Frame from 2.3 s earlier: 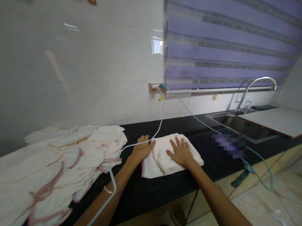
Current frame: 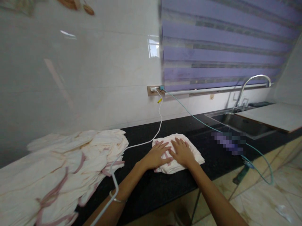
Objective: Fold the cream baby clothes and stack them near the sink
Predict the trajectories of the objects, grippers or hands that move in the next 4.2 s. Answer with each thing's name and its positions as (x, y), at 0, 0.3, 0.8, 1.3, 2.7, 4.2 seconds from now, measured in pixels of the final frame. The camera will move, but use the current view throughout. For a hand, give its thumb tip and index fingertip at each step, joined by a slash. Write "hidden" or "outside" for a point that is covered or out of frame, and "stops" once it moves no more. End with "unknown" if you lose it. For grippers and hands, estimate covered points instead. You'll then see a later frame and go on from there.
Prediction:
cream baby garment with pink trim: (177, 153) (176, 154) (176, 154) (176, 153) (161, 148) (180, 160)
left hand: (172, 160)/(171, 149) (169, 156)/(170, 149) (161, 145)/(166, 142) (157, 141)/(162, 139) (149, 134)/(159, 138) (165, 152)/(167, 147)
right hand: (170, 150)/(172, 141) (172, 149)/(170, 140) (155, 176)/(161, 152) (161, 161)/(161, 155) unknown

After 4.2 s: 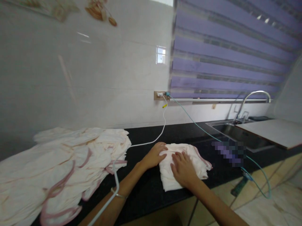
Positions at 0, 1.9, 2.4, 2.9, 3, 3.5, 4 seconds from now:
cream baby garment with pink trim: (183, 164) (185, 130) stops
right hand: (172, 165)/(172, 155) (180, 130)/(180, 127) (184, 131)/(183, 128) unknown

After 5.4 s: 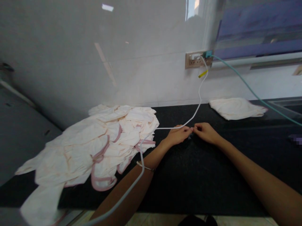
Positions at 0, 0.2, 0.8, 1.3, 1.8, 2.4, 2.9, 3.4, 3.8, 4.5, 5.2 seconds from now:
cream baby garment with pink trim: hidden hidden hidden hidden hidden hidden hidden hidden (158, 124) (169, 130) (191, 118)
left hand: (195, 129)/(189, 138) (194, 129)/(190, 137) (190, 130)/(185, 137) (180, 126)/(178, 130) (165, 124)/(161, 122) (169, 125)/(170, 124) (171, 124)/(169, 120) (165, 126)/(163, 121) (174, 120)/(173, 120) (193, 125)/(191, 125) (165, 122)/(164, 118)
right hand: (193, 129)/(198, 134) (193, 129)/(197, 134) (191, 129)/(198, 134) (191, 128)/(197, 134) (190, 128)/(197, 134) (191, 127)/(197, 133) (191, 127)/(197, 132) (190, 127)/(197, 133) (186, 137)/(187, 132) (187, 135)/(182, 132) (222, 115)/(219, 117)

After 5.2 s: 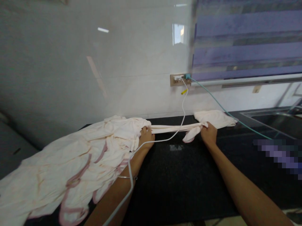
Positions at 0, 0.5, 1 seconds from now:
cream baby garment with pink trim: (177, 129) (172, 135) (173, 134)
left hand: (154, 134)/(153, 131) (167, 137)/(171, 133) (163, 139)/(166, 133)
right hand: (202, 126)/(201, 128) (168, 149)/(169, 129) (181, 134)/(180, 136)

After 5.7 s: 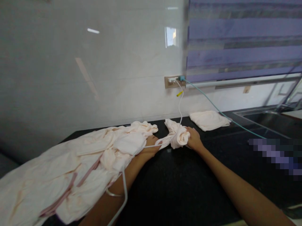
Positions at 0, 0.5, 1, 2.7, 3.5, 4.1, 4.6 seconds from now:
cream baby garment with pink trim: (176, 136) (178, 135) (173, 142) (166, 167) (164, 156) (160, 143) (156, 146)
left hand: (162, 142)/(161, 145) (153, 130)/(151, 130) (139, 121)/(141, 123) unknown
right hand: (183, 136)/(182, 135) (187, 133)/(186, 134) (178, 140)/(177, 141) (177, 138)/(176, 132) (187, 130)/(190, 131) (183, 128)/(181, 134) (183, 144)/(172, 137)

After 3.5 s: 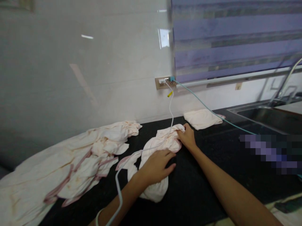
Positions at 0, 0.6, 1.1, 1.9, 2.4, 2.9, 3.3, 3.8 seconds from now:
cream baby garment with pink trim: (156, 158) (152, 145) (146, 149) (145, 149) (147, 148) (150, 150) (153, 150) (157, 152)
left hand: (175, 166)/(178, 157) (149, 143)/(149, 143) (174, 158)/(165, 143) (165, 150)/(164, 143) (167, 151)/(169, 147) (180, 169)/(179, 169) (184, 179)/(182, 179) (188, 192)/(187, 191)
right hand: (179, 131)/(182, 131) (174, 129)/(172, 135) (173, 145)/(162, 139) (172, 138)/(166, 143) (172, 129)/(165, 140) (169, 133)/(168, 140) (165, 140)/(167, 139) (174, 135)/(172, 135)

